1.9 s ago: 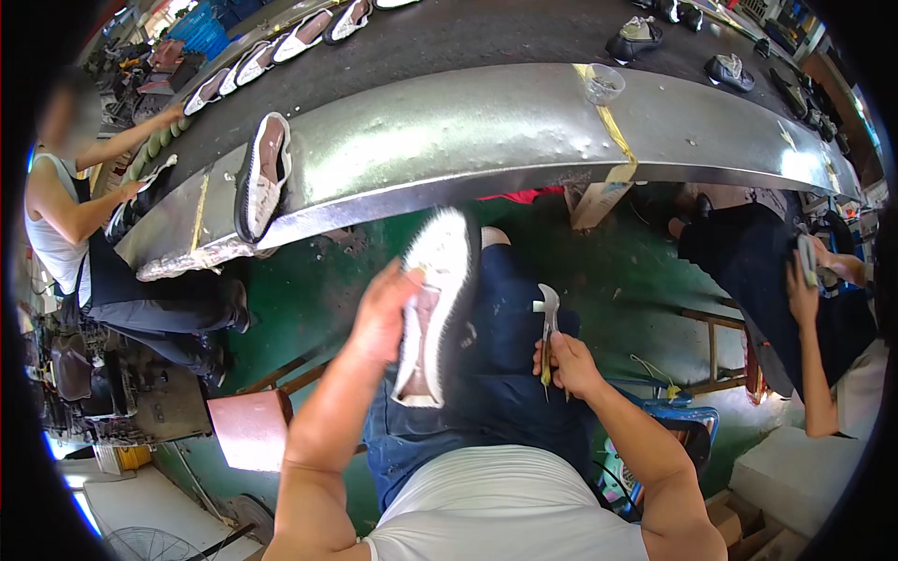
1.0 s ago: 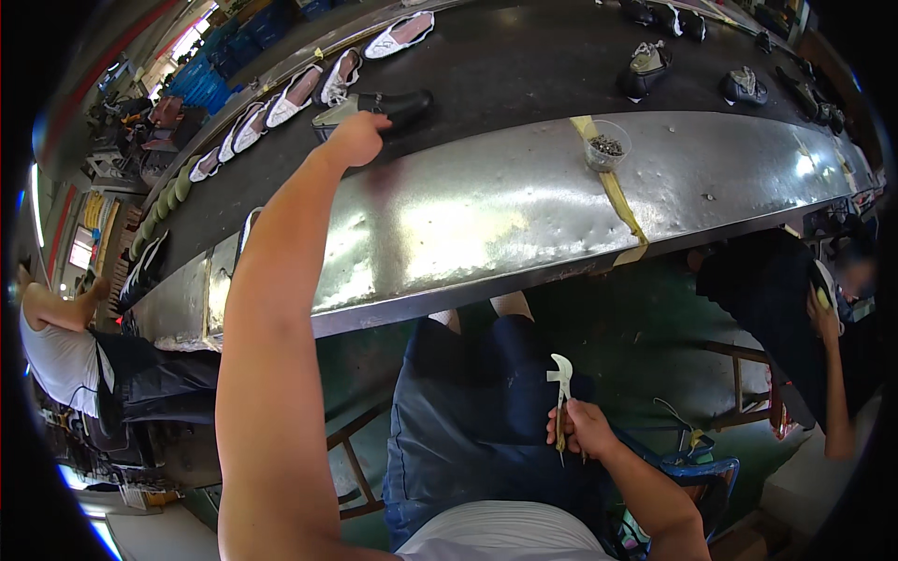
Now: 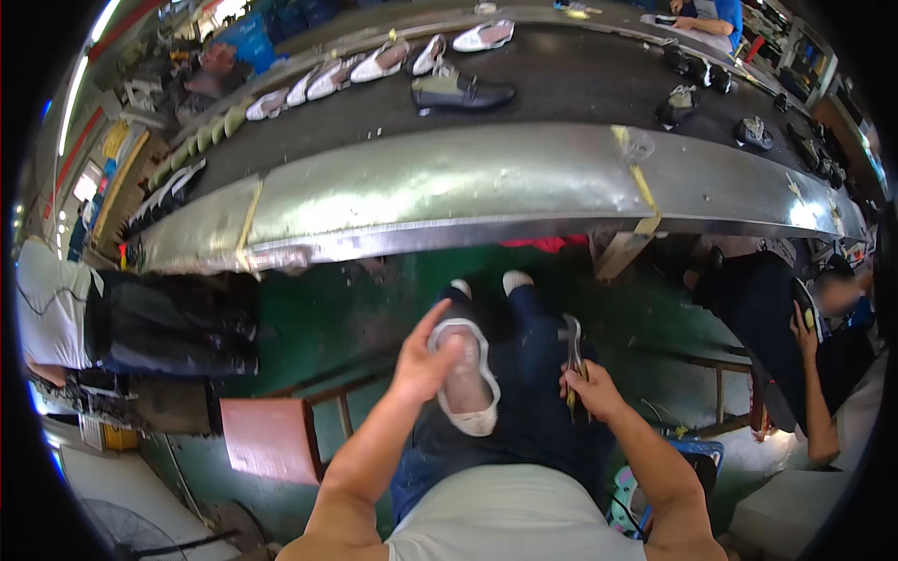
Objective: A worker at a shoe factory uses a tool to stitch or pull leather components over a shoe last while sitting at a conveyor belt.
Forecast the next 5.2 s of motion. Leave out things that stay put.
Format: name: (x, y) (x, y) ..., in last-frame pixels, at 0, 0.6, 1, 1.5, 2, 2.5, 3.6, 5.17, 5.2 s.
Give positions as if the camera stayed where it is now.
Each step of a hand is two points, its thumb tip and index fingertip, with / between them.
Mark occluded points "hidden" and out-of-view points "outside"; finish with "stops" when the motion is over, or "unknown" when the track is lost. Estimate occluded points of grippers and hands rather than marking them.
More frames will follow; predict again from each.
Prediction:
metal lasting pliers: (574, 359) (527, 402) (523, 382) (525, 385) (510, 360) (548, 365) (537, 403) (529, 414) (532, 409)
black loafer on last: (463, 370) (494, 403) (490, 398) (490, 395) (487, 391) (510, 388) (521, 378) stops
left hand: (459, 338)/(443, 299) (489, 364)/(491, 335) (483, 356)/(487, 331) (484, 350)/(485, 329) (481, 358)/(481, 325) (495, 402)/(501, 358) (486, 372)/(495, 370) (514, 429)/(496, 376) (513, 431)/(497, 376)
right hand: (570, 369)/(562, 370) (529, 428)/(522, 417) (525, 402)/(526, 391) (536, 412)/(540, 404) (516, 385)/(527, 382) (538, 401)/(553, 378) (554, 421)/(559, 402) (543, 430)/(551, 424) (546, 429)/(553, 423)

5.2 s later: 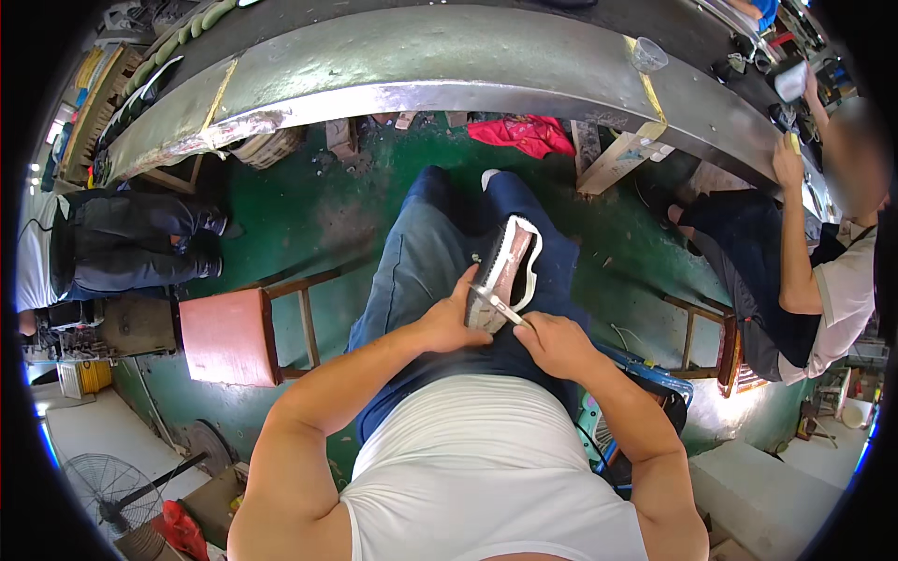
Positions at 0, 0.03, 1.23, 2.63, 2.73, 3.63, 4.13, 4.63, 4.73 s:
metal lasting pliers: (505, 310) (509, 305) (540, 298) (535, 260) (538, 255) (547, 320) (545, 295) (551, 265) (577, 262)
left hand: (487, 326)/(471, 266) (487, 328)/(472, 266) (506, 273)/(491, 278) (519, 265)/(505, 254) (520, 268)/(504, 255) (508, 303)/(493, 247) (503, 315)/(478, 255) (503, 327)/(483, 260) (506, 324)/(487, 260)
right hand: (521, 329)/(528, 324) (524, 328)/(530, 323) (548, 326)/(540, 330) (546, 279)/(554, 292) (546, 281)/(555, 294) (564, 339)/(568, 347) (554, 311)/(563, 316) (559, 279)/(560, 300) (569, 278)/(565, 301)

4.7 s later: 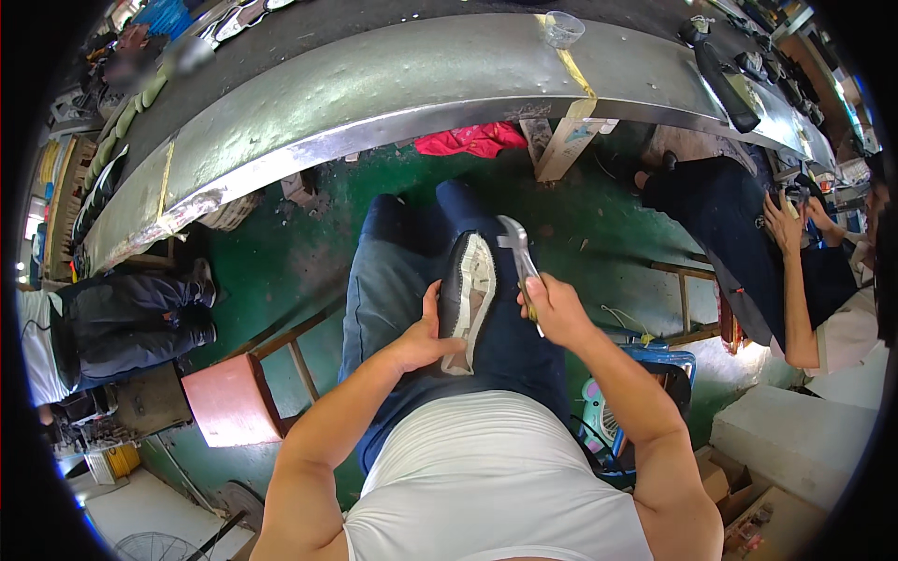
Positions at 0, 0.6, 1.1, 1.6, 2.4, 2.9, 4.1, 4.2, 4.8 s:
metal lasting pliers: (525, 266) (532, 287) (529, 262) (526, 239) hidden hidden (516, 305) (515, 307) (512, 300)
black loafer on last: (467, 302) (395, 270) (356, 4) outside stops
black loafer on last: hidden outside outside outside outside outside (235, 111) (242, 120) (276, 212)
black loafer on last: hidden (260, 5) (260, 5) (260, 5) (260, 5) outside (215, 125) stops
left hand: (467, 344)/(438, 282) (373, 224)/(399, 223) outside outside (253, 22)/(217, 29) outside (252, 139)/(226, 112) (270, 108)/(248, 90) (283, 181)/(271, 147)
right hand: (518, 286)/(522, 308) (540, 294)/(529, 316) (541, 264)/(527, 291) (537, 238)/(521, 267) (496, 211)/(496, 239) (506, 221)/(504, 249) (530, 308)/(515, 332) (523, 318)/(514, 335) (507, 331)/(511, 330)

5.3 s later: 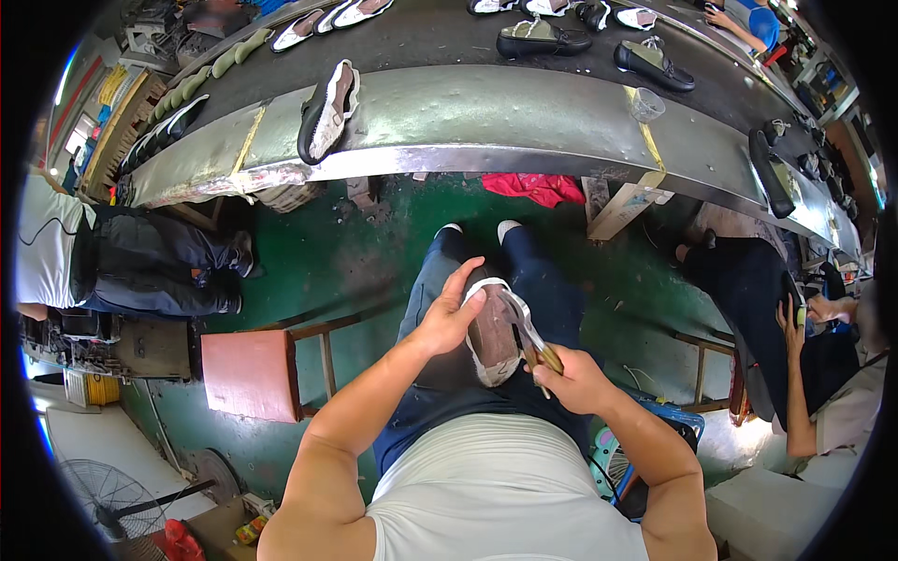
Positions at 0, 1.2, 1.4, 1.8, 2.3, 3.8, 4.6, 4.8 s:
metal lasting pliers: (532, 341) (528, 296) (543, 301) (563, 307) (545, 358) (563, 331) (541, 335) (539, 346)
black loafer on last: (492, 325) (502, 324) (505, 321) (522, 324) (528, 324) (536, 315) (521, 326) (524, 327)
left hand: (483, 295)/(480, 262) (497, 290)/(493, 258) (493, 303)/(481, 269) (496, 341)/(505, 285) (506, 372)/(489, 313) (516, 333)/(521, 301) (507, 347)/(489, 308) (509, 354)/(493, 311)
right hand: (535, 371)/(531, 365) (537, 325)/(541, 321) (537, 334)/(548, 334) (546, 341)/(566, 318) (567, 375)/(563, 341) (577, 349)/(577, 335) (551, 347)/(563, 351) (549, 359)/(560, 362)

